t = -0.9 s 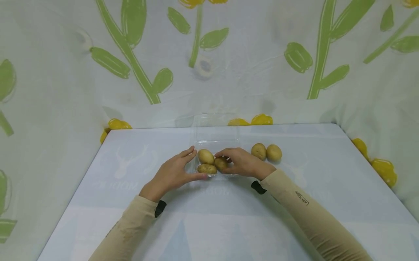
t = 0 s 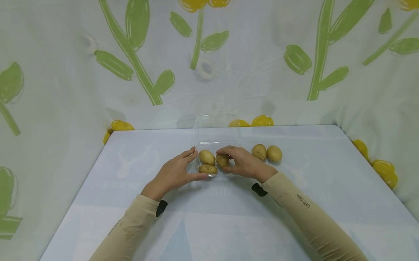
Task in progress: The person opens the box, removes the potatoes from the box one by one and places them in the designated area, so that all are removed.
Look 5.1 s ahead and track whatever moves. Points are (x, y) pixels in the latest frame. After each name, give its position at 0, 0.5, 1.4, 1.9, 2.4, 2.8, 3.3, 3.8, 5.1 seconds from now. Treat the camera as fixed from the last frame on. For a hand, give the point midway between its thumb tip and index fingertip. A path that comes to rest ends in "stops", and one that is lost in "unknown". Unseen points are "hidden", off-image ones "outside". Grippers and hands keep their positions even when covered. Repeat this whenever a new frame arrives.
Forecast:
small brownish potato: (223, 160) (227, 155) (265, 144) (284, 144) (294, 145) (293, 146) (290, 150) (288, 153) hidden
right hand: (219, 162) (224, 157) (261, 146) (282, 145) (292, 146) (291, 148) (288, 151) (286, 154) (261, 141)

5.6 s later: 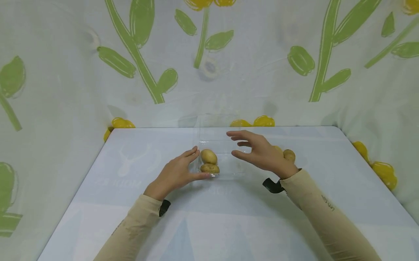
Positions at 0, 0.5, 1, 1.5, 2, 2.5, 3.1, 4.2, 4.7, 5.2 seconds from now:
smooth yellow oval potato: (209, 157) (209, 157) (209, 157) (209, 156) (214, 158) (221, 161) (224, 162) (232, 143) (252, 142) (264, 154)
right hand: (229, 145) (209, 148) (204, 152) (204, 158) (210, 160) (217, 164) (219, 165) (227, 146) (246, 146) (259, 156)

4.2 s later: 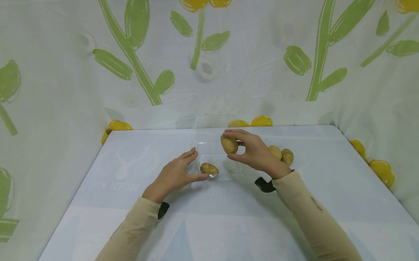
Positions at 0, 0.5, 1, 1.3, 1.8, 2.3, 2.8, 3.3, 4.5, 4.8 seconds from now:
smooth yellow oval potato: (229, 144) (249, 143) (263, 155) (266, 163) (265, 171) stops
right hand: (225, 147) (244, 146) (257, 156) (260, 164) (259, 172) (258, 174) (259, 173) (258, 163) (211, 165) (205, 166)

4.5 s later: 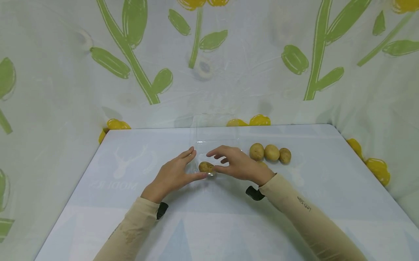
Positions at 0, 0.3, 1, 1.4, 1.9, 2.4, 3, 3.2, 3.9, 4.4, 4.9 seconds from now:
oblong spotted potato: (207, 167) (207, 167) (206, 167) (208, 164) (211, 157) (217, 153) (236, 150) (247, 151) (278, 160) (276, 167) (274, 168)
right hand: (209, 164) (203, 165) (201, 166) (202, 166) (206, 159) (212, 155) (232, 151) (244, 151) (274, 160) (273, 165) (273, 165)

